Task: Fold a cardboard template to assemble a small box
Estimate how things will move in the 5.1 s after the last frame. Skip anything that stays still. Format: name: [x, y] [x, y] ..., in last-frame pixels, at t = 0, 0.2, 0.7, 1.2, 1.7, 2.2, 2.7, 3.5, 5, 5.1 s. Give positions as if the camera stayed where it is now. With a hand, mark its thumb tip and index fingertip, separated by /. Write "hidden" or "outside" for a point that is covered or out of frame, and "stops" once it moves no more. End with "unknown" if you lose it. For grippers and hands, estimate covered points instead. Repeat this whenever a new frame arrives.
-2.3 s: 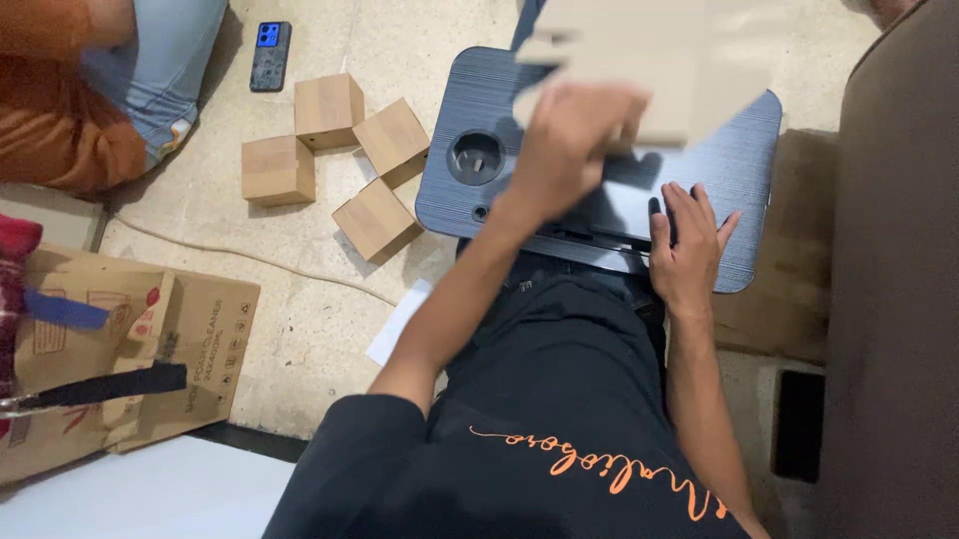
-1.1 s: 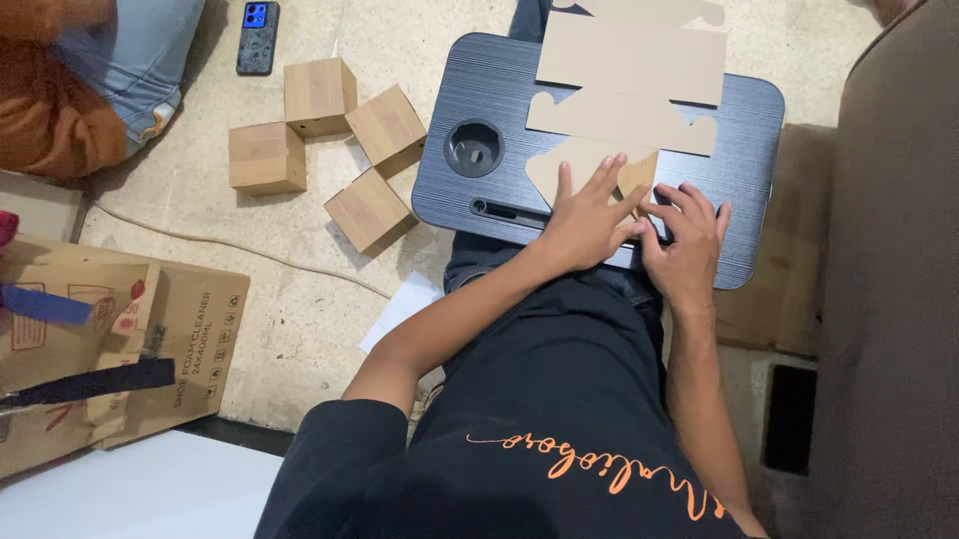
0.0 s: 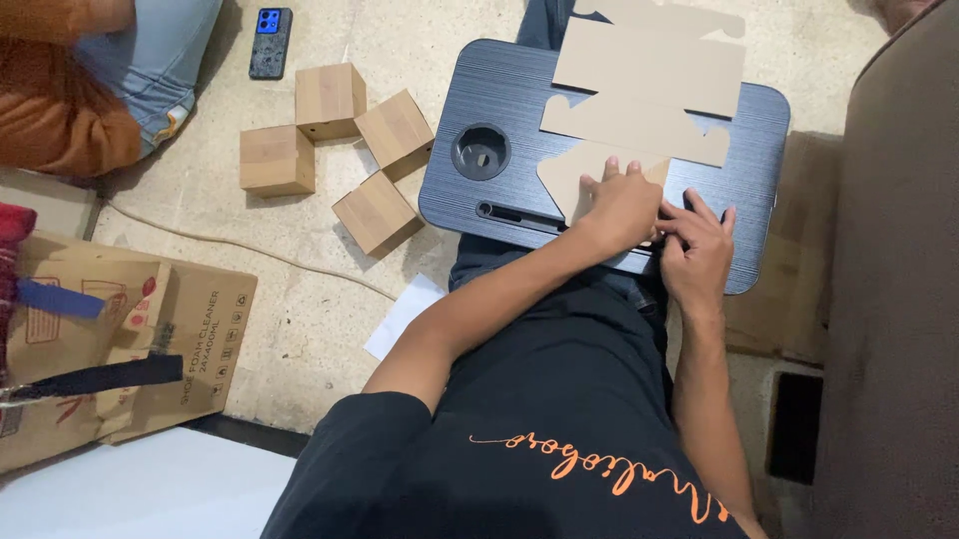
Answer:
flat die-cut cardboard box template: [641, 114] [645, 117] [664, 121] [664, 123] [661, 120] [661, 120] [661, 121] [640, 149] stops
left hand: [652, 232]/[656, 204] [647, 242]/[649, 209] [653, 227]/[655, 176] [654, 228]/[656, 174] [653, 229]/[655, 173] [652, 229]/[654, 170] [652, 229]/[655, 172] [631, 249]/[633, 218] [646, 243]/[646, 183] [649, 245]/[647, 182]
right hand: [674, 233]/[650, 232] [672, 235]/[648, 238] [674, 230]/[654, 231] [686, 222]/[660, 212] [690, 216]/[665, 191] [706, 194]/[675, 166] [683, 230]/[658, 201] [697, 225]/[745, 182] [655, 221]/[684, 180] [666, 221]/[688, 182]

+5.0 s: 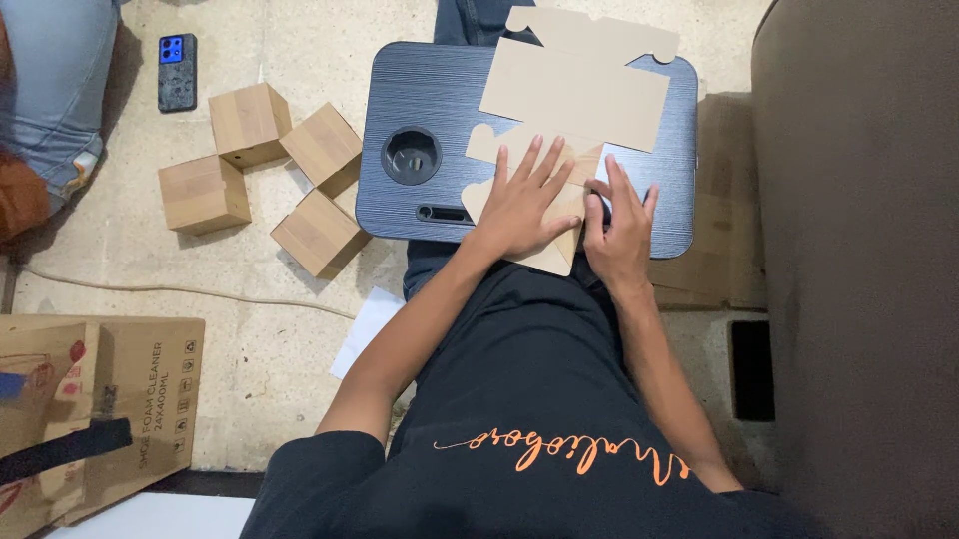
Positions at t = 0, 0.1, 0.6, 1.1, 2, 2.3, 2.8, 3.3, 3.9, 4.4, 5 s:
flat die-cut cardboard box template: [560, 135] [561, 134] [560, 134] [559, 134] [558, 133] [558, 134] [558, 135] [555, 130] [543, 138] [536, 142] [543, 151]
left hand: [582, 222]/[573, 165] [585, 224]/[574, 163] [584, 223]/[572, 163] [582, 222]/[572, 163] [577, 209]/[572, 163] [576, 209]/[572, 163] [576, 211]/[571, 165] [566, 204]/[563, 159] [593, 217]/[588, 169] [544, 213]/[545, 173] [545, 225]/[549, 196]
right hand: [586, 199]/[606, 157] [596, 198]/[610, 157] [610, 186]/[622, 144] [607, 155]/[614, 120] [597, 224]/[592, 184] [593, 239]/[581, 200] [608, 208]/[611, 158] [570, 219]/[574, 176] [530, 247]/[530, 207] [542, 257]/[554, 219] [584, 229]/[617, 185]

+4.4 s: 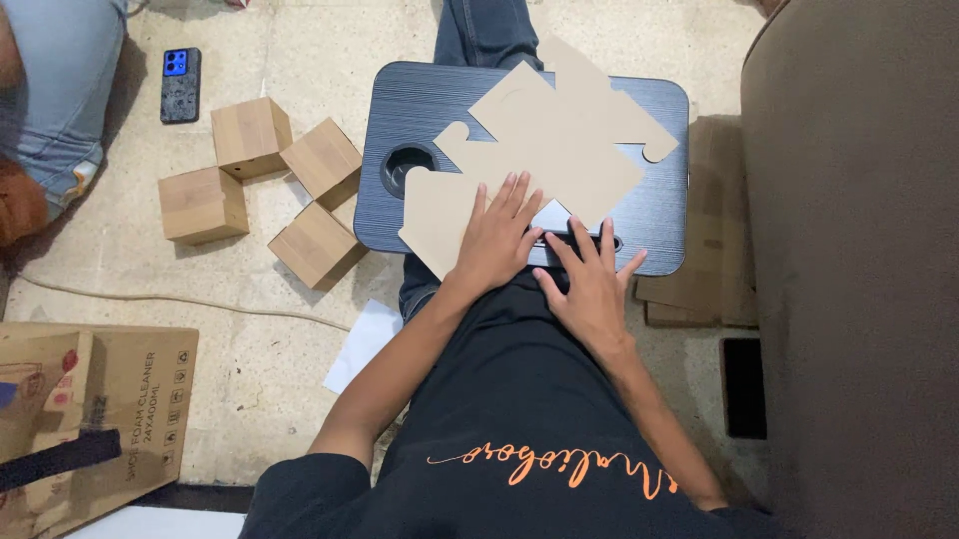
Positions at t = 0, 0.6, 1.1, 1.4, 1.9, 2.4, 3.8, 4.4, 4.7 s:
left hand: [540, 231]/[542, 192] [541, 242]/[545, 214] [540, 239]/[546, 222] [518, 228]/[543, 209] [528, 221]/[557, 196] [549, 220]/[558, 197] stops
right hand: [538, 274]/[550, 238] [579, 248]/[612, 205] [562, 221]/[606, 185] [559, 226]/[568, 211] [557, 231]/[559, 218] [560, 226]/[557, 219] [614, 187]/[611, 179] [615, 191]/[616, 181] [582, 211]/[580, 204]

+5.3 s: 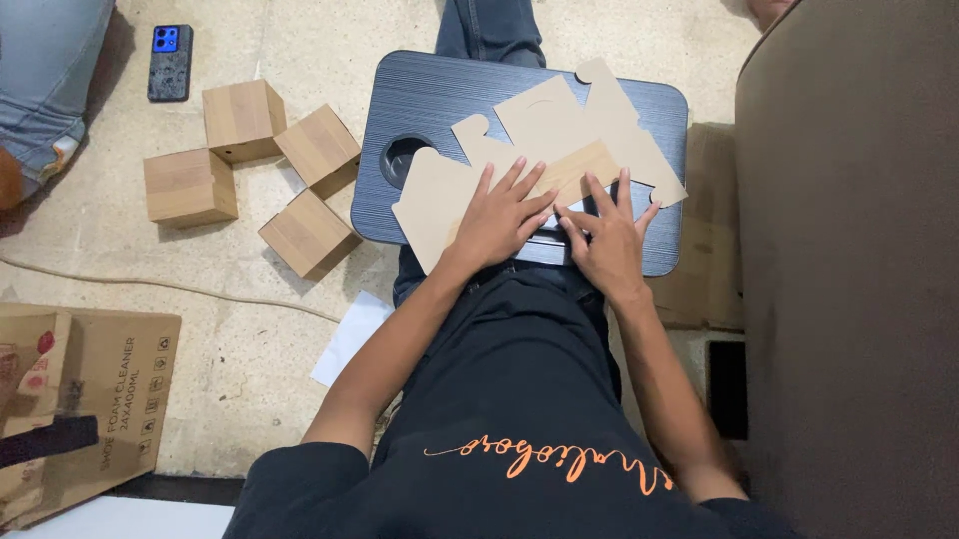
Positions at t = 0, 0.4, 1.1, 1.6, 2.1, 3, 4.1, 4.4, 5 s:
flat die-cut cardboard box template: [536, 168] [539, 167] [529, 167] [495, 168] [493, 169] [492, 160] stops
left hand: [547, 219]/[556, 196] [547, 219]/[556, 195] [546, 212]/[549, 198] [567, 223]/[581, 203] [568, 225]/[577, 199] [576, 221]/[572, 197] stops
right hand: [563, 225]/[559, 217] [596, 202]/[592, 196] [594, 206]/[603, 189] [551, 271]/[566, 228] [607, 237]/[612, 219] [600, 226]/[603, 193] [605, 231]/[603, 193] stops

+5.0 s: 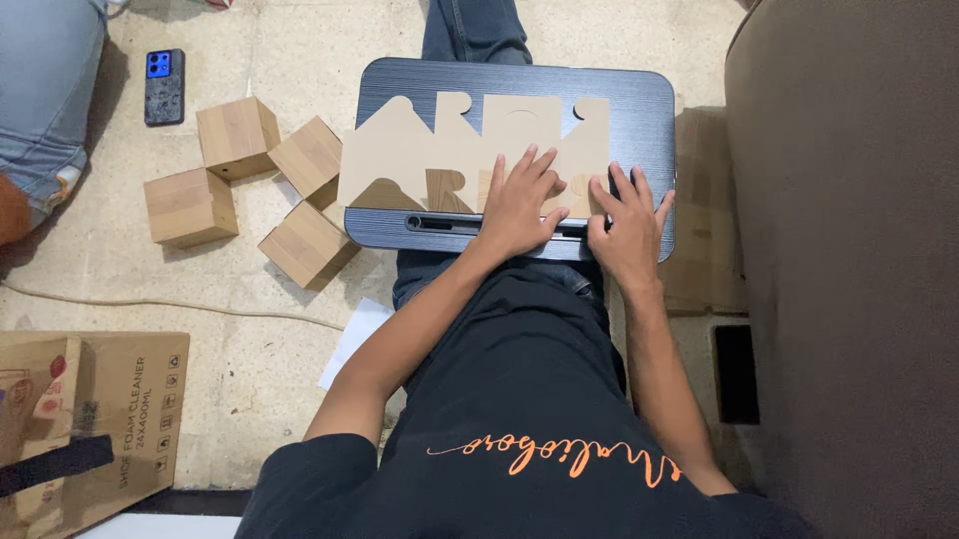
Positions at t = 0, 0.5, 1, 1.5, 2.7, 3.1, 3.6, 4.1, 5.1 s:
flat die-cut cardboard box template: [478, 159] [478, 160] [480, 156] [485, 154] [516, 133] [523, 136] [520, 130] [545, 128] [545, 121]
left hand: [567, 215]/[560, 191] [567, 215]/[561, 191] [565, 212]/[561, 186] [571, 217]/[566, 175] [535, 196]/[525, 140] [537, 202]/[523, 152] [532, 198]/[510, 156] [539, 215]/[518, 157] [542, 219]/[517, 155]
right hand: [601, 222]/[589, 185] [607, 224]/[590, 185] [601, 222]/[588, 183] [593, 218]/[591, 190] [540, 243]/[541, 228] [579, 241]/[605, 206] [562, 251]/[599, 201] [582, 242]/[606, 199] [545, 253]/[542, 225]

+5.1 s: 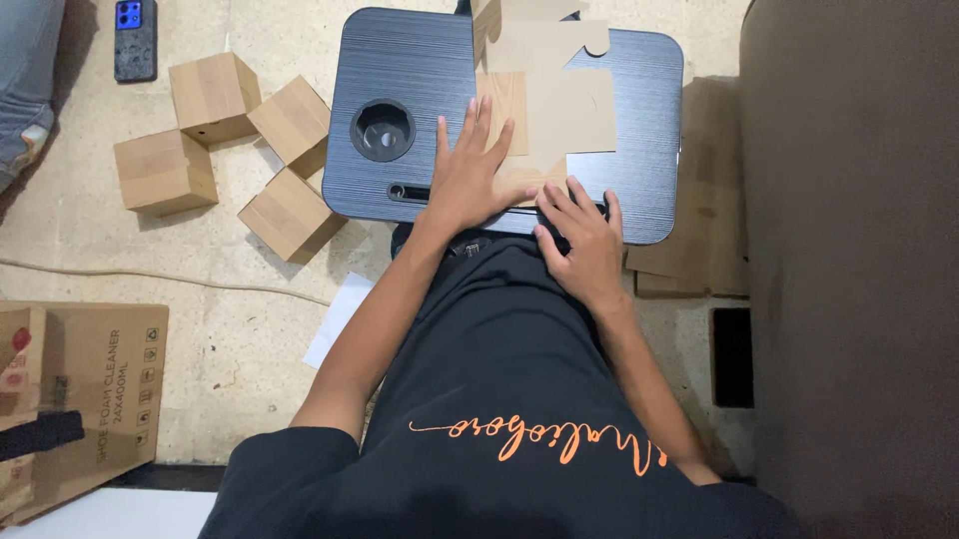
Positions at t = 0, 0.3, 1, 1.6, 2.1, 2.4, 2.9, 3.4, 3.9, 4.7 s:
flat die-cut cardboard box template: [542, 81] [543, 70] [540, 74] [539, 73] [540, 72] [540, 71] [539, 72] [549, 81] [559, 100] [555, 101]
left hand: [537, 190]/[511, 120] [531, 178]/[510, 123] [527, 174]/[508, 118] [527, 176]/[508, 118] [529, 174]/[507, 116] [528, 174]/[507, 117] [527, 174]/[506, 118] [526, 176]/[513, 133] [530, 197]/[510, 156] [531, 204]/[515, 155]
right hand: [538, 228]/[536, 197] [543, 220]/[545, 203] [558, 206]/[549, 187] [556, 168]/[546, 158] [558, 166]/[545, 162] [556, 182]/[544, 175] [557, 211]/[546, 202] [569, 202]/[604, 158] [566, 206]/[600, 161] [548, 211]/[583, 157]

